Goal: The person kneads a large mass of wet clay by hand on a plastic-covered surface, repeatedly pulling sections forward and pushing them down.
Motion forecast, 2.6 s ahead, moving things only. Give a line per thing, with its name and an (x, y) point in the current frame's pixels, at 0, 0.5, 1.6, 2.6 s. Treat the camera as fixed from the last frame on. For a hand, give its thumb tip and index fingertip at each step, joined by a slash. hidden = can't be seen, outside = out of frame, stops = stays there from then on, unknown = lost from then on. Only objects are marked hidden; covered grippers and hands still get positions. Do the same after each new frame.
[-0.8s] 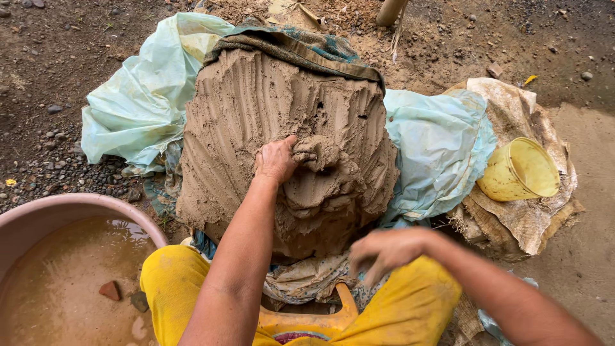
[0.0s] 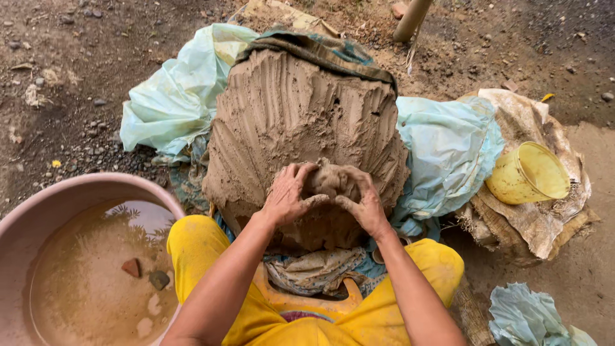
small lump of wet brown clay: (329, 183) (323, 165) (322, 168) (321, 180)
left hand: (322, 199)/(315, 161) (304, 161)/(313, 145) (307, 171)/(322, 154) (308, 196)/(312, 170)
right hand: (334, 196)/(343, 169) (339, 176)/(340, 153) (337, 176)/(335, 158) (331, 198)/(333, 171)

